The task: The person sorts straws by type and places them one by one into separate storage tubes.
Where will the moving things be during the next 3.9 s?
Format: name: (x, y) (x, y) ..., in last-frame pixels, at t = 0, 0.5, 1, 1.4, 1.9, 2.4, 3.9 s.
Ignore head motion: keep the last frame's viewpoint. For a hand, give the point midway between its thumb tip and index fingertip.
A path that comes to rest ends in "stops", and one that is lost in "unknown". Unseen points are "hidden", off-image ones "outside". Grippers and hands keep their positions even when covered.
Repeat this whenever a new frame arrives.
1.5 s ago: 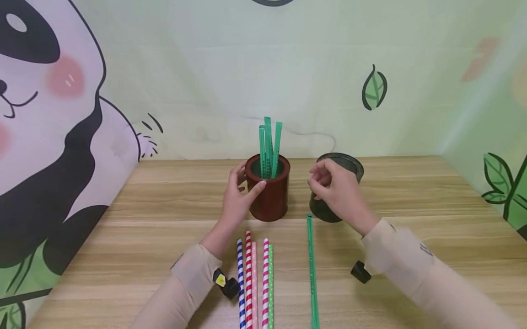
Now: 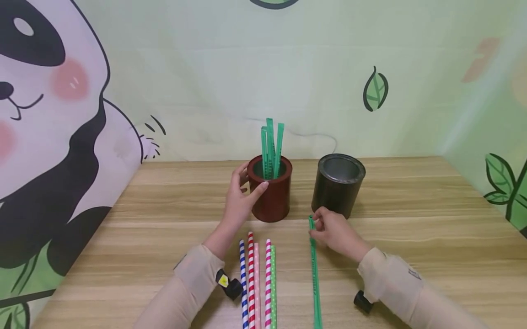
green wrapped straw: (315, 274) (316, 274) (326, 275) (329, 274) (334, 266) (321, 207) (304, 110)
right hand: (305, 221) (304, 227) (306, 228) (306, 227) (309, 213) (311, 165) (316, 83)

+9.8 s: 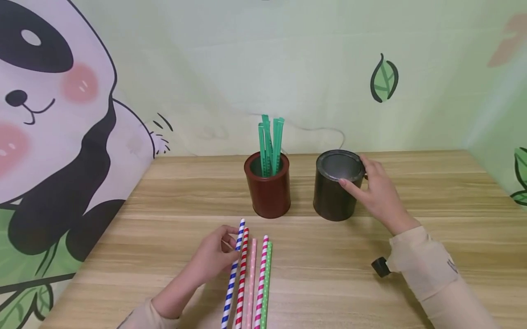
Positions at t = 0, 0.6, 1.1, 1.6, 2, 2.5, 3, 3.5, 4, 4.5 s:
blue and white striped straw: (233, 274) (261, 200) (280, 140) (299, 148) (309, 148) (326, 153) (331, 160) (357, 169) stops
left hand: (241, 236) (256, 178) (268, 135) (285, 142) (298, 141) (320, 148) (323, 154) (312, 152) (284, 184) (261, 219)

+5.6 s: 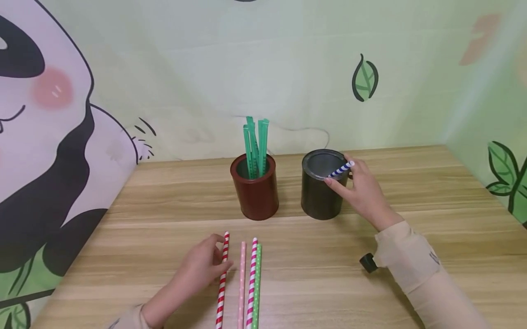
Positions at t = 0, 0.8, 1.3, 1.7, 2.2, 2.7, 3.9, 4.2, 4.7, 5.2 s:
red and white striped straw: (223, 281) (218, 280) (222, 266) (233, 246) (252, 214) (266, 184) (308, 144) (314, 148) (330, 152) (336, 152)
left hand: (230, 245) (227, 246) (229, 231) (235, 215) (248, 193) (261, 170) (300, 140) (307, 143) (320, 155) (325, 158)

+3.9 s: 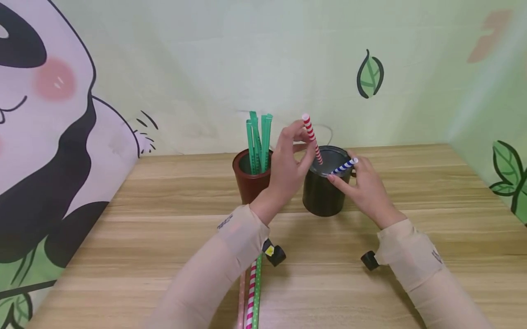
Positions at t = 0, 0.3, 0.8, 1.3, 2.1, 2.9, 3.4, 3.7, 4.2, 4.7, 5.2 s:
red and white striped straw: (313, 140) (318, 144) (334, 149) (340, 149) (344, 158) stops
left hand: (304, 136) (311, 140) (323, 152) (328, 155) (318, 146) (286, 163) (267, 190) (259, 205) (249, 228) (245, 243) (244, 248)

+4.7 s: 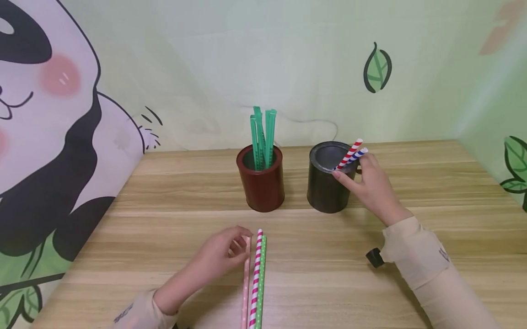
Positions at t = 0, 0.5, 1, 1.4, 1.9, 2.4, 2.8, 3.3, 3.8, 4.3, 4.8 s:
pink polka-dot straw: (246, 282) (246, 282) (247, 282) (240, 283) (238, 279) (241, 262) (254, 230) (249, 203) (252, 190) (271, 162) (283, 121)
left hand: (249, 239) (248, 244) (250, 247) (246, 247) (246, 241) (245, 224) (251, 199) (243, 183) (245, 170) (264, 147) (273, 114)

